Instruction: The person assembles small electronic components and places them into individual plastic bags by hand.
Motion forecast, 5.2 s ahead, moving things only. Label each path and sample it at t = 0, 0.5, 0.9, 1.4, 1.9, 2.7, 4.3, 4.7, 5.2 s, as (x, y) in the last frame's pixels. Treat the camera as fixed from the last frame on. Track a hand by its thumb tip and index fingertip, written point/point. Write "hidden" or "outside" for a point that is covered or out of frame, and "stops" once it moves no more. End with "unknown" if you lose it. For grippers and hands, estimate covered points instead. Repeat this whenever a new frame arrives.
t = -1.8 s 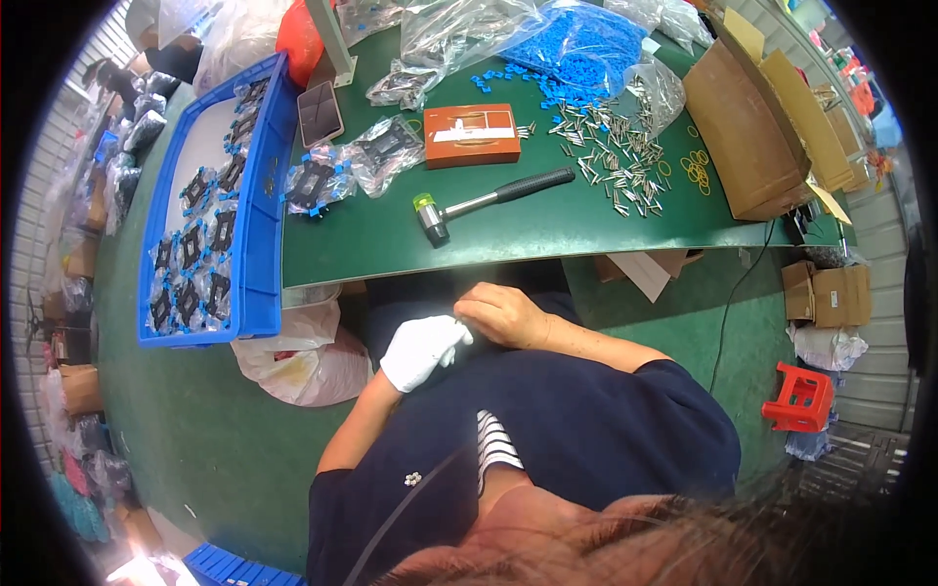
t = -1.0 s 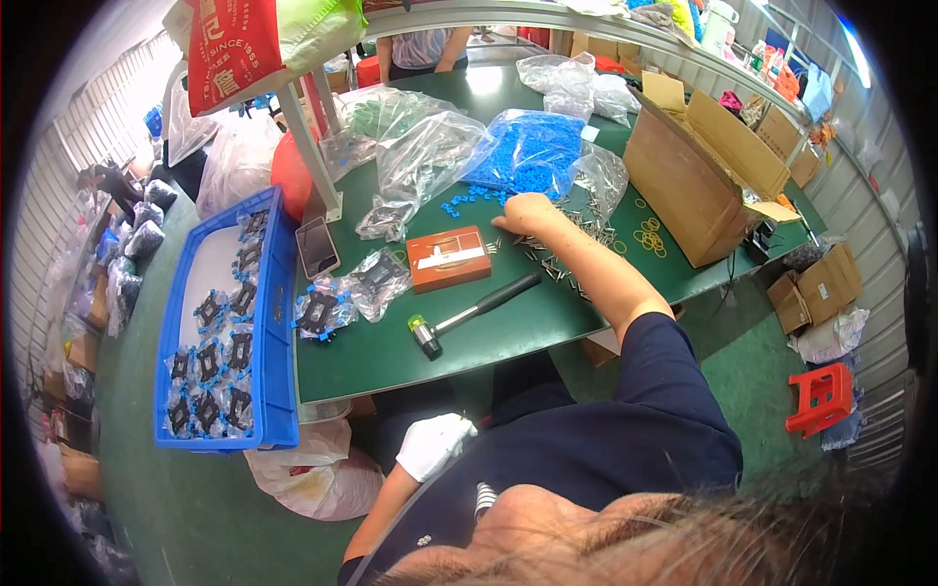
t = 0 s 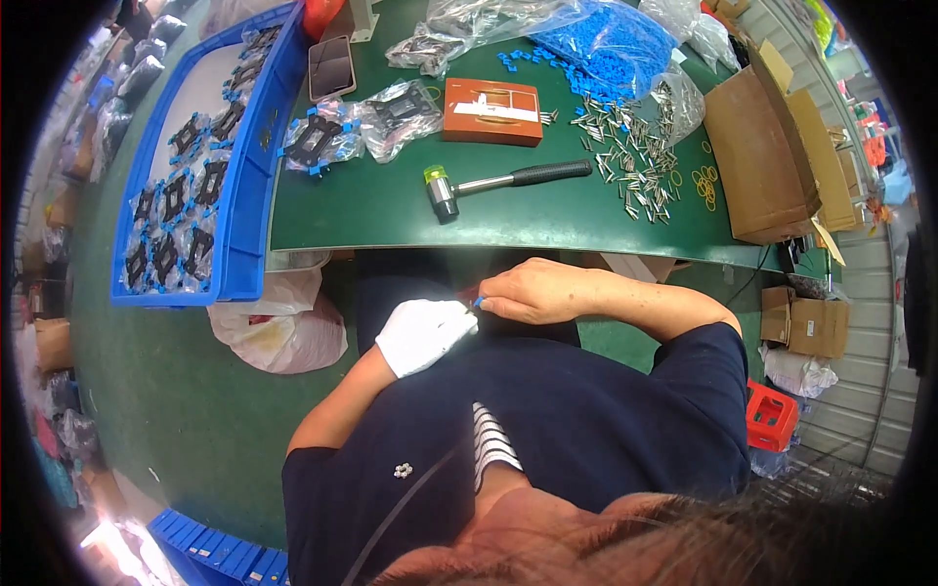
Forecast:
black X-shaped bracket: hidden hidden hidden hidden hidden (455, 287) (492, 301) (494, 313) (480, 320)
small blue plastic clip: (478, 302) (475, 309) (474, 309) hidden hidden (482, 265) hidden hidden hidden
left hand: (469, 323)/(462, 331) (474, 326)/(465, 334) (473, 326)/(464, 334) (473, 332)/(466, 342) (473, 329)/(469, 345) (449, 281)/(461, 261) (481, 290)/(491, 285) (483, 293)/(478, 296) (482, 294)/(473, 296)
right hand: (488, 305)/(498, 304) (485, 312)/(493, 309) (485, 317)/(493, 313) (479, 320)/(492, 322) (475, 326)/(492, 330) (630, 207)/(630, 200) (527, 281)/(529, 270) (496, 295)/(497, 282) (486, 287)/(490, 275)

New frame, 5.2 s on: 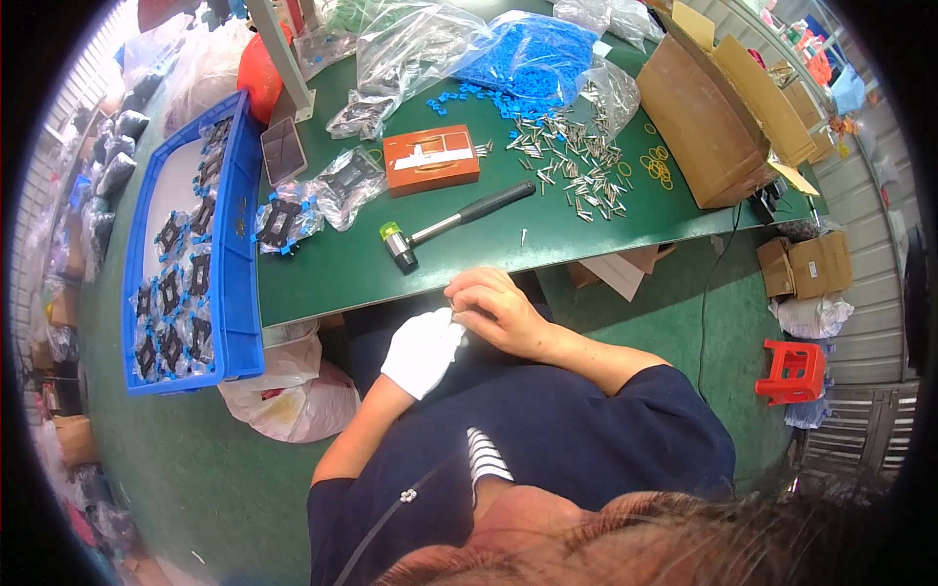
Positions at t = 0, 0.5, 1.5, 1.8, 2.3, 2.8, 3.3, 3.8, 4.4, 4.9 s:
black X-shaped bracket: (461, 353) (450, 362) (458, 373) (460, 374) hidden hidden hidden hidden (464, 359) hidden
left hand: (460, 328)/(454, 332) (436, 349)/(446, 352) (447, 362)/(453, 368) (448, 362)/(456, 370) (448, 358)/(452, 369) (448, 354)/(452, 362) (446, 352)/(448, 357) (447, 354)/(453, 365) (454, 356)/(456, 369) (455, 357)/(457, 369)
right hand: (459, 321)/(459, 308) (450, 327)/(437, 315) (450, 347)/(445, 338) (449, 348)/(447, 340) (455, 344)/(450, 333) (507, 126)/(507, 124) (516, 141)/(516, 135) (484, 161)/(479, 158) (464, 346)/(455, 339) (459, 342)/(447, 338)

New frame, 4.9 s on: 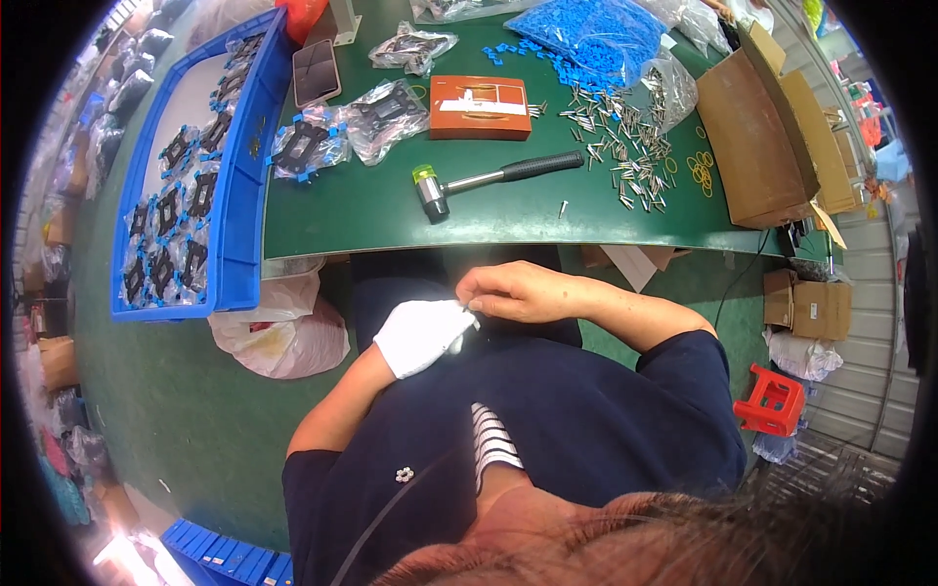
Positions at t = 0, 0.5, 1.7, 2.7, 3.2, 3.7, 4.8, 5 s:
small blue plastic clip: hidden hidden hidden (534, 208) (534, 208) (533, 207) (472, 303) (471, 306)
right hand: (476, 305)/(463, 298) (480, 319)/(474, 314) (485, 326)/(497, 317) (484, 308)/(475, 299) (477, 308)/(477, 296) (534, 213)/(541, 205) (482, 310)/(490, 305) (480, 314)/(490, 309)

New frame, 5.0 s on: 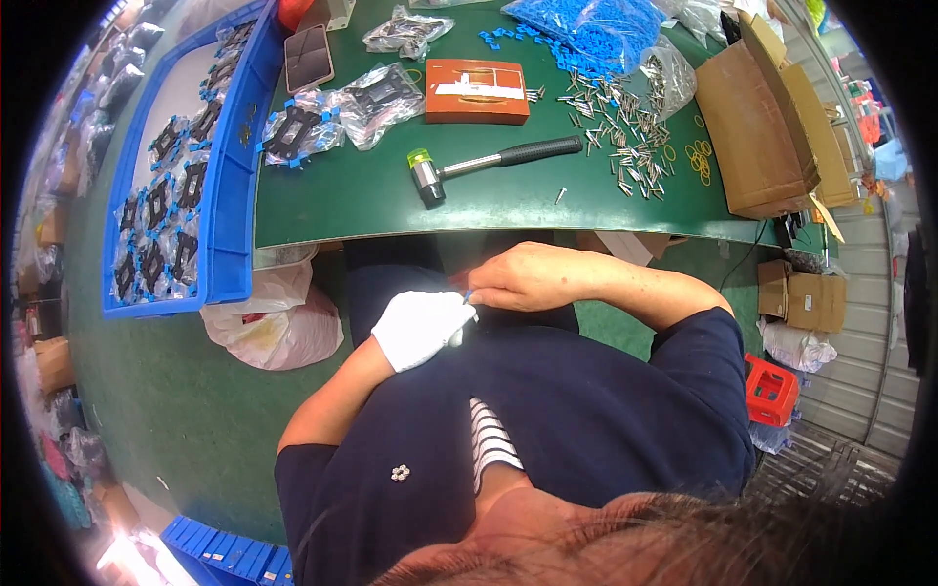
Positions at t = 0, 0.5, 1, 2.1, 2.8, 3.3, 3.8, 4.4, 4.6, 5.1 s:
black X-shaped bracket: hidden hidden (409, 272) (484, 74) (482, 73) (430, 78) (475, 75) (486, 77) (474, 73) (343, 114)
mallet with black handle and yellow tip: (494, 158) (494, 158) (494, 158) (606, 91) (622, 73) (607, 100) (586, 103) (602, 75) (604, 82) (477, 173)
small blue plastic clip: (469, 294) (458, 273) (446, 250) hidden hidden hidden hidden hidden hidden hidden
left hand: (469, 311)/(461, 328) (471, 315)/(469, 331) (393, 266)/(416, 252) (476, 68)/(479, 66) (476, 78)/(479, 63) (436, 83)/(413, 74) (465, 72)/(465, 80) (481, 81)/(466, 82) (465, 77)/(454, 79) (330, 111)/(338, 101)
right hand: (478, 303)/(488, 297) (470, 311)/(496, 309) (502, 209)/(505, 210) (584, 133)/(589, 111) (611, 112)/(620, 77) (600, 140)/(609, 107) (580, 138)/(587, 103) (597, 121)/(603, 86) (603, 123)/(606, 88) (489, 185)/(492, 168)

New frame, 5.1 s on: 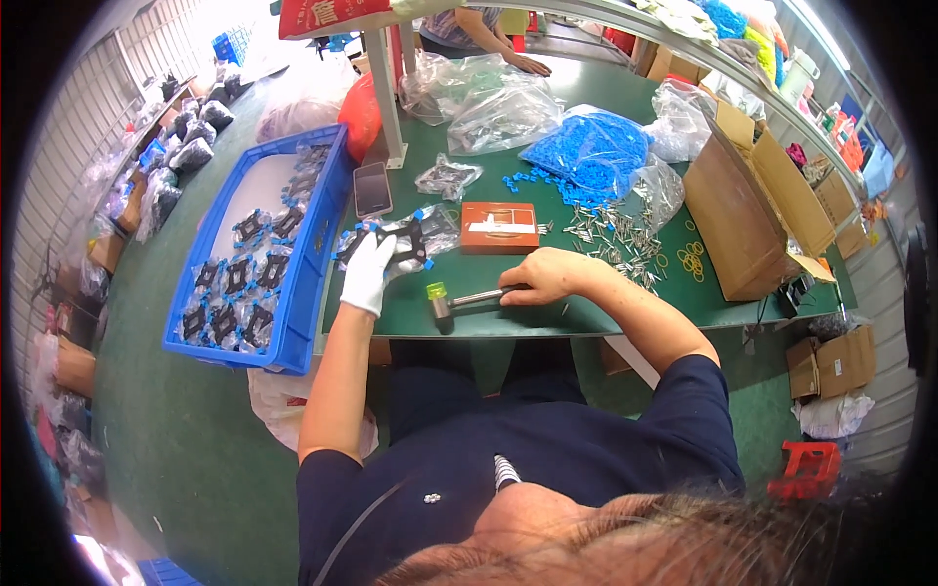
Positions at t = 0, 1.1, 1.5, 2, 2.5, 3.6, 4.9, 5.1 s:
black X-shaped bracket: (399, 242) (387, 304) (389, 302) (384, 304) (386, 303) (394, 305) (395, 306) (374, 307)
small clear plastic bag: (435, 231) (435, 231) (435, 231) (424, 241) (427, 219) (434, 235) (437, 190) (397, 209)
left hand: (389, 238)/(395, 231) (365, 299)/(374, 295) (365, 299)/(376, 296) (362, 299)/(374, 294) (364, 298)/(376, 294) (374, 300)/(384, 295) (379, 301)/(387, 294) (353, 301)/(360, 293)
right hand: (508, 303)/(512, 291) (522, 147)/(526, 132) (520, 142)/(522, 137) (447, 251)/(441, 247) (433, 190)/(434, 195) (442, 214)/(466, 212) (451, 167)/(449, 170) (418, 167)/(412, 173)

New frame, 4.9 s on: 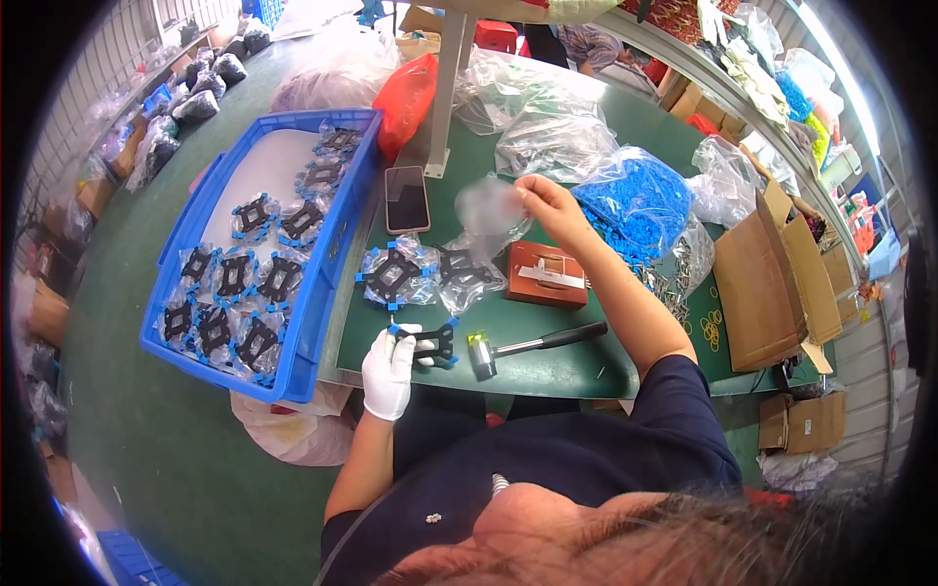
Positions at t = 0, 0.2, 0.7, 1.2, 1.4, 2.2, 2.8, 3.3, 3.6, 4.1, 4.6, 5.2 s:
black X-shaped bracket: (425, 344) (401, 342) (358, 269) (395, 263) (394, 258) (402, 264) (405, 266) (402, 268) (399, 269) (397, 270) (400, 268) (392, 276)
small clear plastic bag: (491, 220) (446, 235) (404, 270) (410, 269) (410, 278) (410, 278) (410, 278) (410, 278) (410, 278) (410, 278) (409, 276) (402, 284)
stack of black brackets with blue clips and plastic: (394, 274) (394, 274) (394, 274) (394, 274) (394, 274) (394, 274) (394, 274) (394, 274) (394, 274) (394, 274) (404, 288) (395, 294)
left hand: (408, 336)/(416, 329) (379, 333)/(386, 323) (335, 236)/(348, 235) (383, 231)/(389, 240) (379, 229)/(386, 236) (395, 238)/(381, 243) (392, 247)/(377, 249) (388, 253)/(377, 253) (382, 262)/(374, 249) (378, 272)/(369, 253) (415, 281)/(390, 240) (396, 282)/(385, 230)
right hand: (510, 197)/(505, 197) (478, 190)/(467, 194) (418, 254)/(423, 249) (432, 258)/(432, 246) (433, 283)/(424, 264) (446, 283)/(431, 276) (451, 277)/(439, 269) (461, 277)/(452, 270) stops

